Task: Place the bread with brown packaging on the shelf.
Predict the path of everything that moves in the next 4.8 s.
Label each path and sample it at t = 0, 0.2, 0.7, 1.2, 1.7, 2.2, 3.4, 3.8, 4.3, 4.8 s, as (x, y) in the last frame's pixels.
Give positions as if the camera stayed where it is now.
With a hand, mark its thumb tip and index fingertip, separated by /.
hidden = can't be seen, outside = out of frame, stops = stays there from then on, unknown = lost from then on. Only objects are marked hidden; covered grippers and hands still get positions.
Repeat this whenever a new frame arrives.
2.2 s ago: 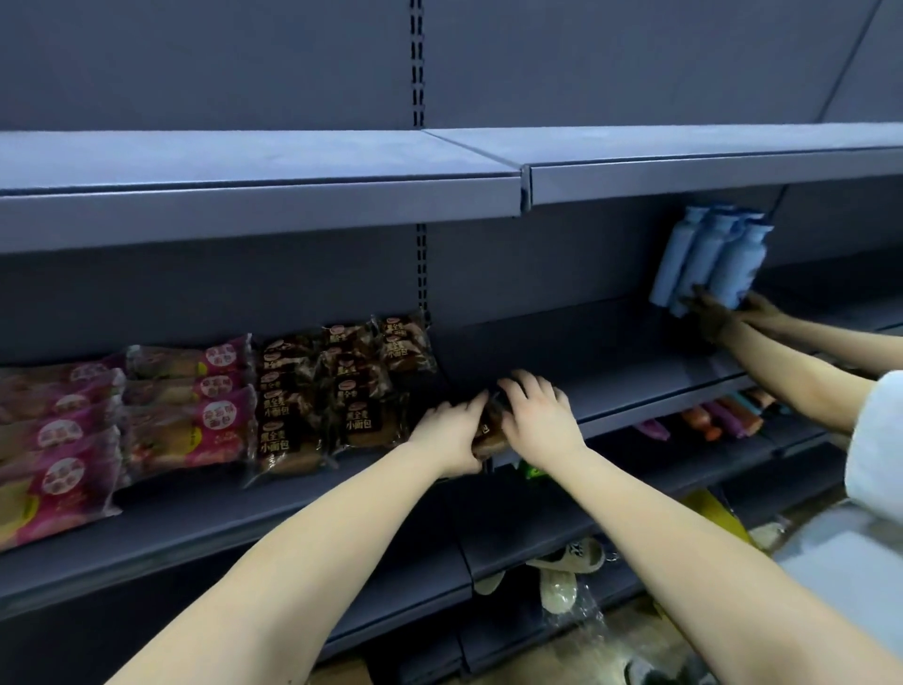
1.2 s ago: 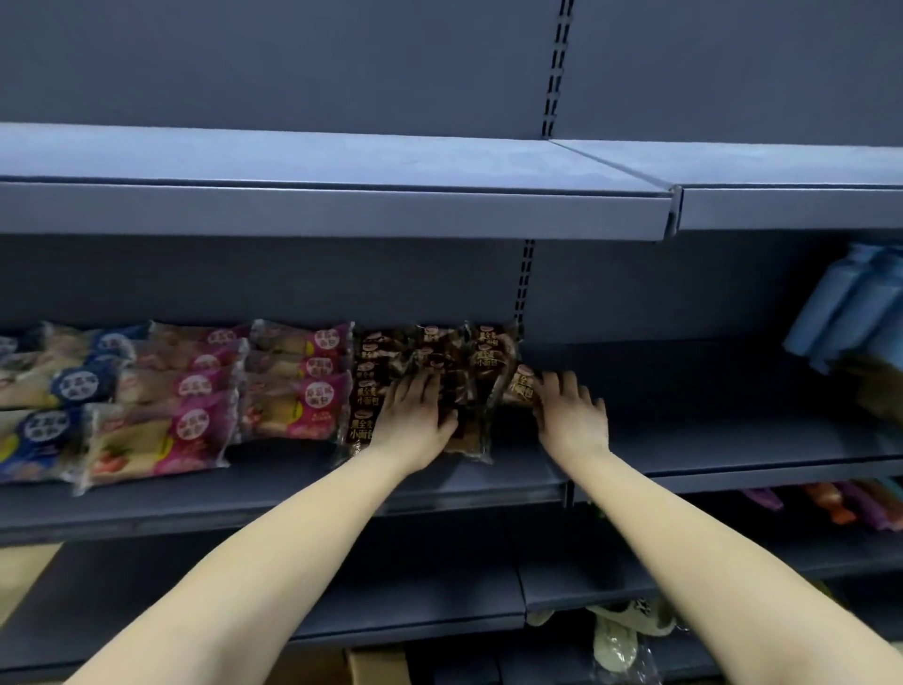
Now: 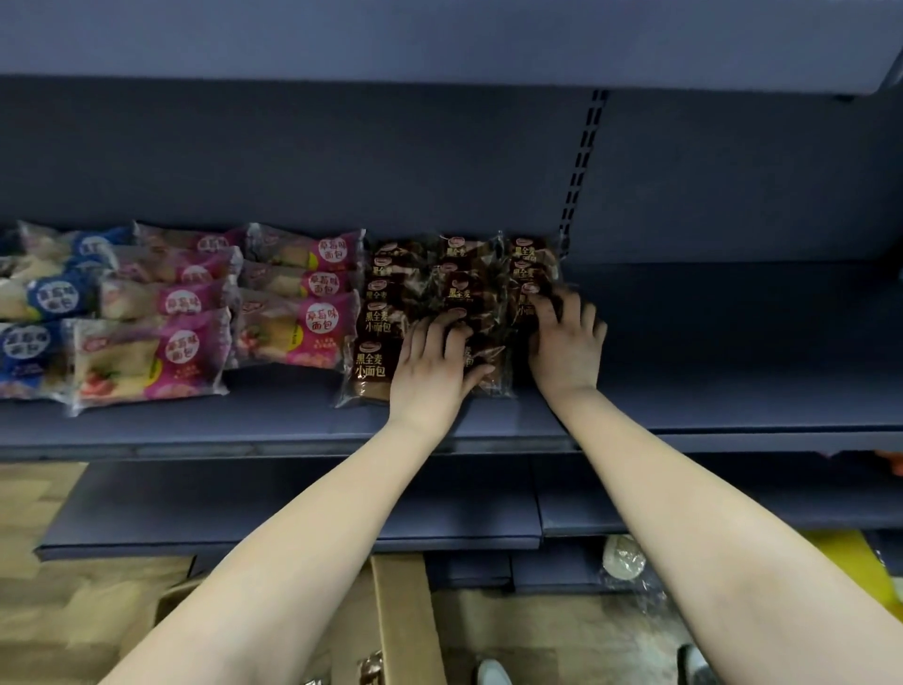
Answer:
brown bread packet: (538, 308) (535, 307) (537, 298) (551, 293) (551, 293) (537, 297) hidden hidden hidden hidden
left hand: (487, 361)/(455, 339) (484, 356)/(459, 339) (484, 369)/(463, 333) (485, 369)/(465, 332) (486, 372)/(463, 338) (482, 360)/(444, 310) outside outside outside outside
right hand: (540, 345)/(539, 303) (534, 342)/(537, 303) (494, 264)/(497, 258) (468, 273)/(465, 282) (463, 278)/(453, 276) (543, 282)/(524, 264) (13, 558)/(1, 544) (162, 644)/(134, 619) outside/(247, 664) outside

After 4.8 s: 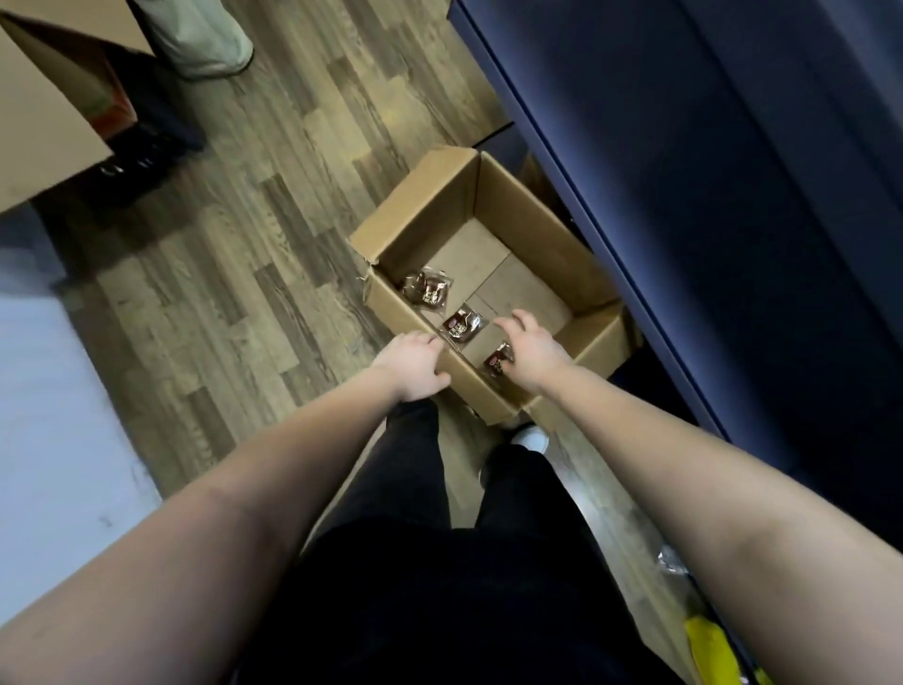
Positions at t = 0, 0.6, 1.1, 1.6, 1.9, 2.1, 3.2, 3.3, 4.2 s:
brown bread packet: (435, 288) (435, 288) (435, 288) (435, 288) (448, 285) (457, 284) outside outside hidden
brown bread packet: (463, 325) (463, 325) (463, 325) (463, 325) (473, 319) (480, 306) outside outside hidden
left hand: (449, 369)/(443, 340) (440, 319)/(439, 297) (435, 306)/(443, 285) (439, 296)/(456, 275) unknown
right hand: (507, 360)/(495, 313) (483, 339)/(485, 305) (477, 327)/(473, 305) (459, 343)/(446, 317) (474, 330)/(474, 307) (471, 316)/(490, 296) (632, 58)/outside outside outside

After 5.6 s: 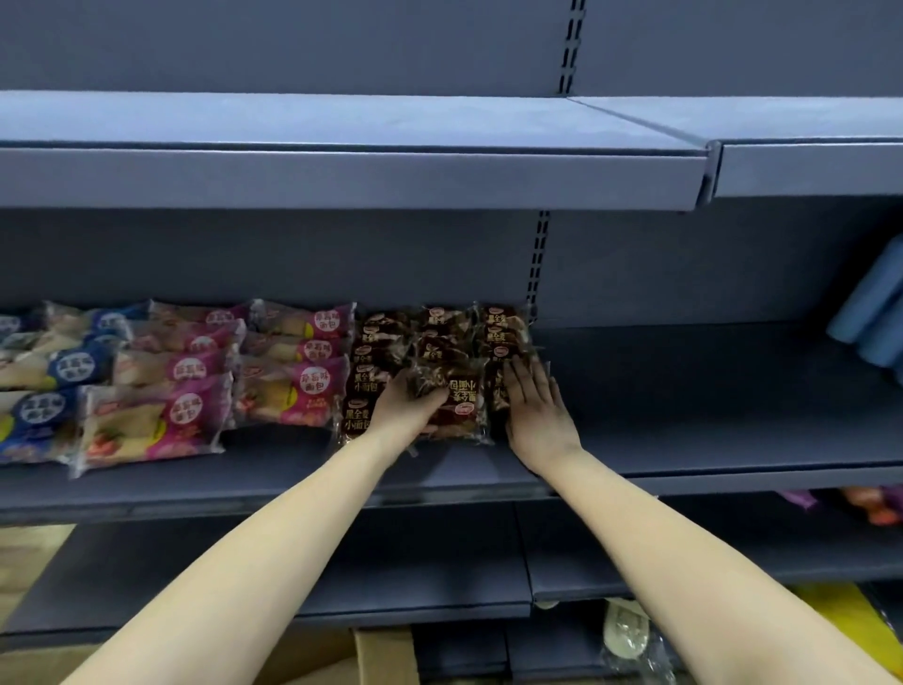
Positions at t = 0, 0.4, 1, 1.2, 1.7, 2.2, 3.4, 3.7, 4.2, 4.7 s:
brown bread packet: (454, 400) (456, 393) (421, 394) (412, 402) (449, 389) (504, 439) (512, 405) (516, 407) (519, 409) (521, 413)
left hand: (447, 386)/(424, 364) (448, 387)/(424, 362) (431, 375)/(417, 308) (423, 398)/(414, 325) (438, 380)/(421, 357) (497, 421)/(485, 385) (487, 454)/(451, 410) (482, 454)/(450, 411) (486, 452)/(452, 401) (353, 457)/(342, 411)
right hand: (512, 406)/(512, 355) (501, 412)/(505, 353) (431, 392)/(411, 320) (428, 399)/(419, 344) (478, 375)/(488, 350) (511, 488)/(523, 406) (496, 425)/(505, 366) (500, 432)/(521, 376) (500, 441)/(491, 384) (419, 445)/(427, 398)

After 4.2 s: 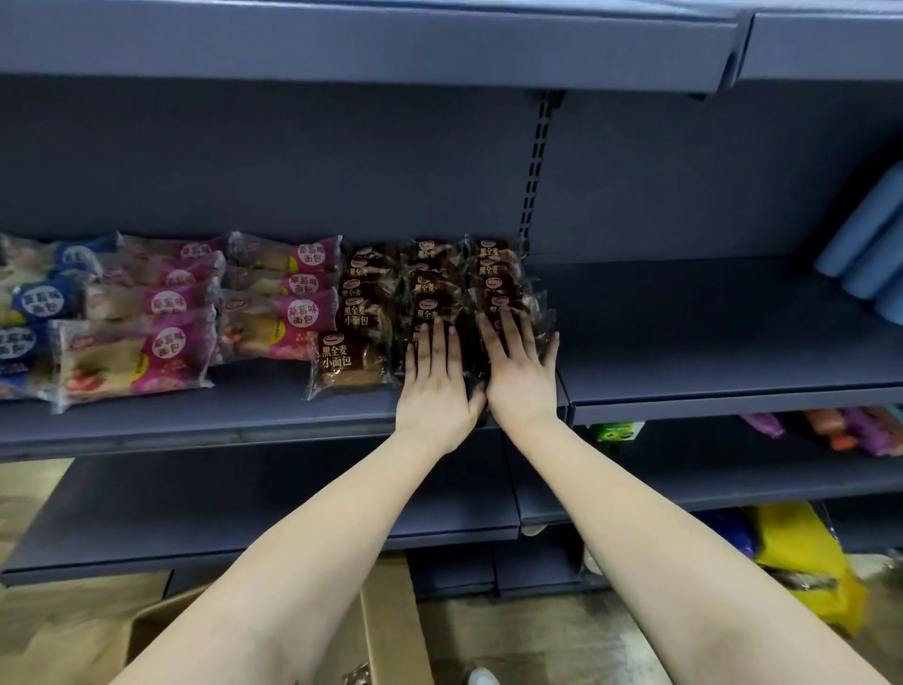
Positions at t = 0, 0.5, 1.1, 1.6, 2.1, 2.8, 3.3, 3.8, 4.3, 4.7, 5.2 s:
left hand: (481, 382)/(445, 333) (347, 387)/(334, 344) (360, 383)/(359, 321) (379, 359)/(370, 300) (421, 359)/(401, 285) (492, 380)/(472, 312) (456, 356)/(453, 296) (452, 359)/(416, 289) (196, 415)/(140, 365) (40, 584)/outside outside
right hand: (494, 372)/(485, 316) (413, 376)/(420, 330) (425, 383)/(413, 325) (437, 388)/(432, 338) (440, 348)/(456, 298) (523, 376)/(544, 331) (527, 373)/(524, 328) (501, 356)/(490, 296) (275, 430)/(246, 391) (147, 567)/(99, 542) (159, 652)/(125, 637)

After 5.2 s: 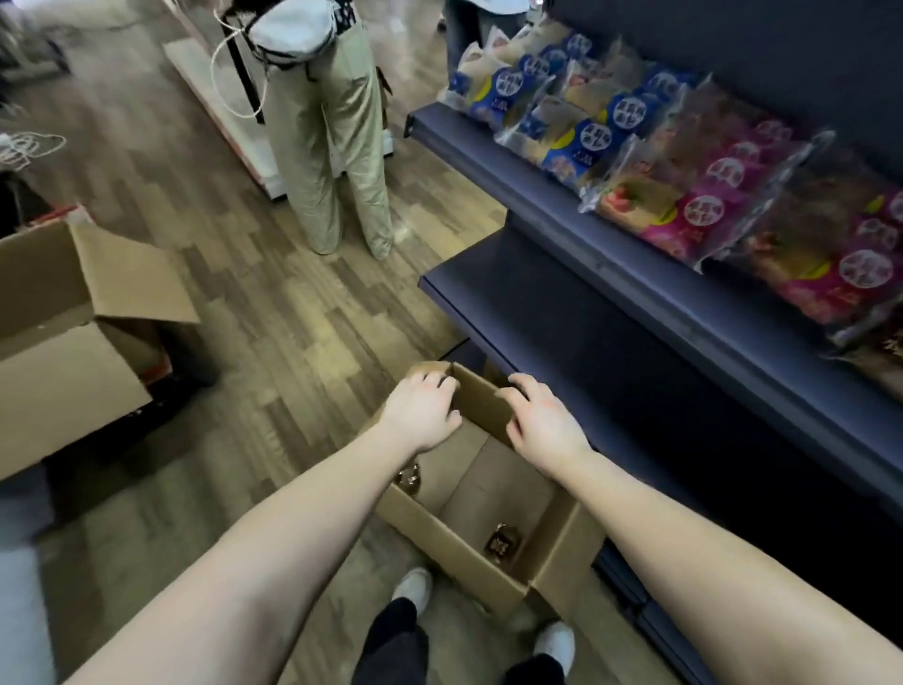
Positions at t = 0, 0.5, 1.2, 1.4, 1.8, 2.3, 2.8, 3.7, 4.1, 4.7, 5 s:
brown bread packet: (408, 477) (408, 477) hidden hidden hidden (461, 455) (498, 241) outside outside outside outside
brown bread packet: (502, 542) (502, 542) (497, 548) (501, 551) (498, 544) (497, 443) (544, 248) outside outside outside outside
left hand: (459, 407)/(452, 380) (432, 479)/(428, 463) (416, 488)/(423, 465) (416, 491)/(423, 467) (420, 496)/(421, 473) (452, 455)/(447, 449) (505, 212)/(500, 231) outside outside outside outside
right hand: (512, 420)/(498, 390) (499, 515)/(496, 491) (492, 549)/(497, 528) (495, 554)/(501, 537) (496, 540)/(500, 533) (502, 446)/(508, 439) (537, 257)/(554, 250) outside outside outside outside

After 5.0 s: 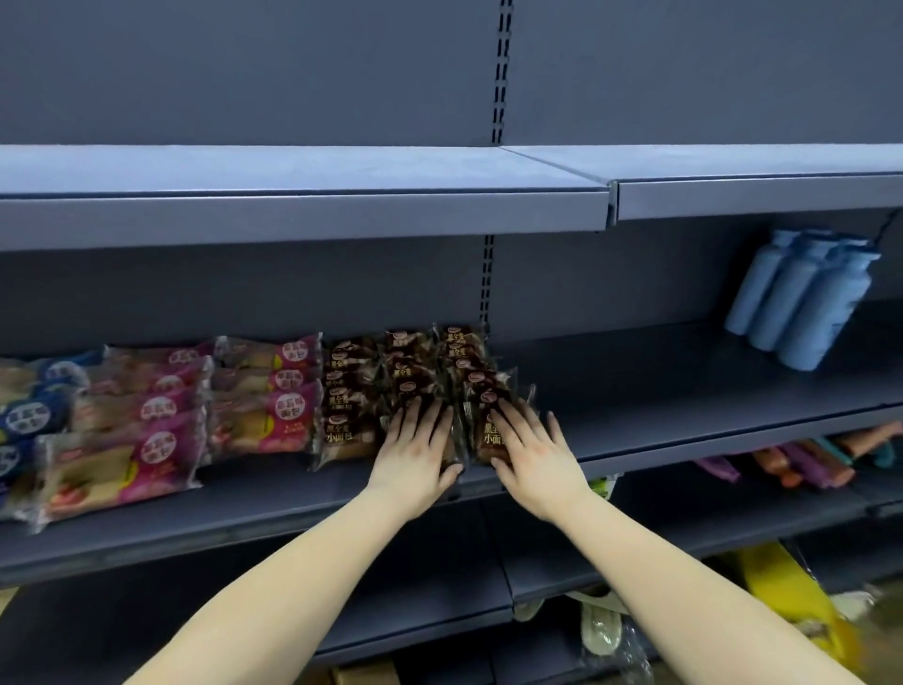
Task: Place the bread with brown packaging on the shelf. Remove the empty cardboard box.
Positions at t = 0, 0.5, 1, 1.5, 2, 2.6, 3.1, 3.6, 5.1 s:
left hand: (452, 492)/(434, 431) (465, 458)/(462, 406) (435, 478)/(410, 428) (365, 497)/(332, 430) (248, 517)/(214, 460) outside outside outside unknown
right hand: (496, 463)/(498, 431) (498, 447)/(481, 401) (481, 460)/(480, 415) (391, 479)/(395, 437) (242, 502)/(239, 447) outside outside outside outside

